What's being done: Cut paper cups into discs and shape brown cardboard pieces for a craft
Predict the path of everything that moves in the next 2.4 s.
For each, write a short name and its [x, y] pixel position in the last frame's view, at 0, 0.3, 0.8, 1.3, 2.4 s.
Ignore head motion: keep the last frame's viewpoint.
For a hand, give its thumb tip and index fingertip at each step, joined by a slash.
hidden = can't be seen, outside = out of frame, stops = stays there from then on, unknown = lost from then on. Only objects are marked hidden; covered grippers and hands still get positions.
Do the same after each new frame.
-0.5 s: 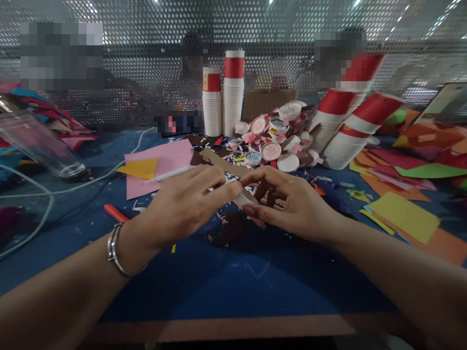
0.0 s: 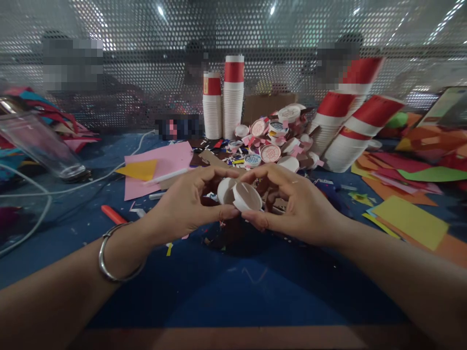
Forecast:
white paper cup disc: [227, 191] [226, 192] [226, 200] [229, 195] [228, 207]
left hand: [241, 212]/[244, 177] [240, 214]/[244, 180] [242, 224]/[251, 185] [239, 189]/[249, 194] [235, 181]/[247, 191]

